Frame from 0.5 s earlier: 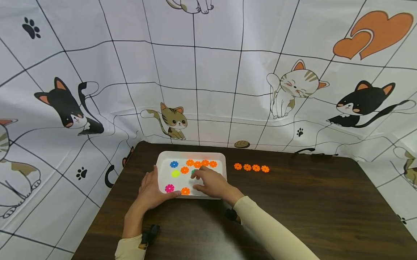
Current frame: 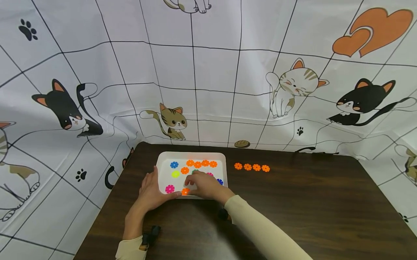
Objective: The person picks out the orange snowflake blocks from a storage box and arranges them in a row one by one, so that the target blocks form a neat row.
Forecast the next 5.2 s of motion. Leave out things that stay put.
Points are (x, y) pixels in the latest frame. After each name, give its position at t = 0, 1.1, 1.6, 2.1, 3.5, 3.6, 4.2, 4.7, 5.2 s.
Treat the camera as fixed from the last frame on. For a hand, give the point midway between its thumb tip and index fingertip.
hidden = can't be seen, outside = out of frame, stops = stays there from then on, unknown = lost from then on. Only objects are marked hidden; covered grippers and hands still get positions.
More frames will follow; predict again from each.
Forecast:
orange snowflake block: (186, 192) (185, 192) (185, 191) (189, 191) (216, 175) (219, 174) (237, 172) (253, 171) (270, 169)
right hand: (185, 189) (185, 190) (184, 189) (188, 186) (216, 172) (219, 172) (237, 170) (253, 169) (269, 167)

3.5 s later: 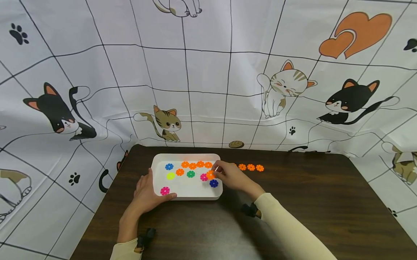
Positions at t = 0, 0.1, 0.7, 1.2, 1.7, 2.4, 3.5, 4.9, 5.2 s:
orange snowflake block: (210, 176) (214, 175) (231, 172) (247, 171) (264, 168) (269, 167) (268, 168) hidden (268, 169)
right hand: (210, 173) (214, 172) (231, 170) (247, 169) (263, 167) (268, 166) (269, 166) (241, 165) (237, 165)

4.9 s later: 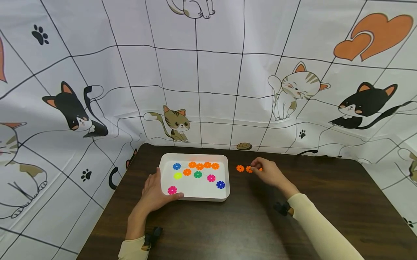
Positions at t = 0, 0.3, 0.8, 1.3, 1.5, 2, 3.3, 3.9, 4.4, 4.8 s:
right hand: (249, 167) (244, 167) (230, 167) (220, 166) (217, 167) (214, 167) (213, 169) stops

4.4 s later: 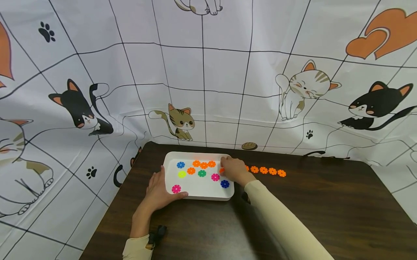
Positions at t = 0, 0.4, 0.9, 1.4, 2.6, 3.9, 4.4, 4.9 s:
orange snowflake block: (222, 170) (222, 170) (222, 171) (225, 169) (258, 166) (292, 173) stops
right hand: (219, 171) (219, 171) (219, 167) (223, 165) (256, 163) (290, 169) (291, 170) (292, 171)

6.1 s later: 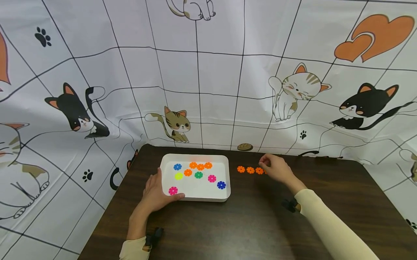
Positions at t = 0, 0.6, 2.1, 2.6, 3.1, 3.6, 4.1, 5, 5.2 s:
right hand: (257, 163) (240, 163) (216, 164) (211, 164) (208, 166) (205, 166) (206, 167) (206, 171) (206, 171)

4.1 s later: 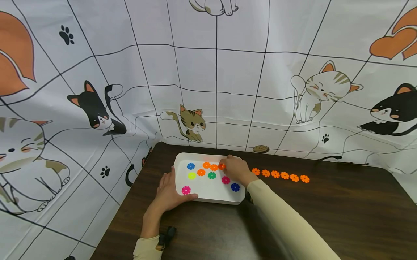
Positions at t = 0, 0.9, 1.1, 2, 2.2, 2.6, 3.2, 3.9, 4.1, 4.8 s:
orange snowflake block: (222, 167) (223, 172) (224, 171) (225, 171) (226, 171) (234, 169) (247, 167) (276, 172) (285, 173) (307, 175)
right hand: (219, 167) (220, 172) (220, 172) (221, 169) (223, 169) (230, 166) (243, 165) (272, 168) (281, 169) (303, 170)

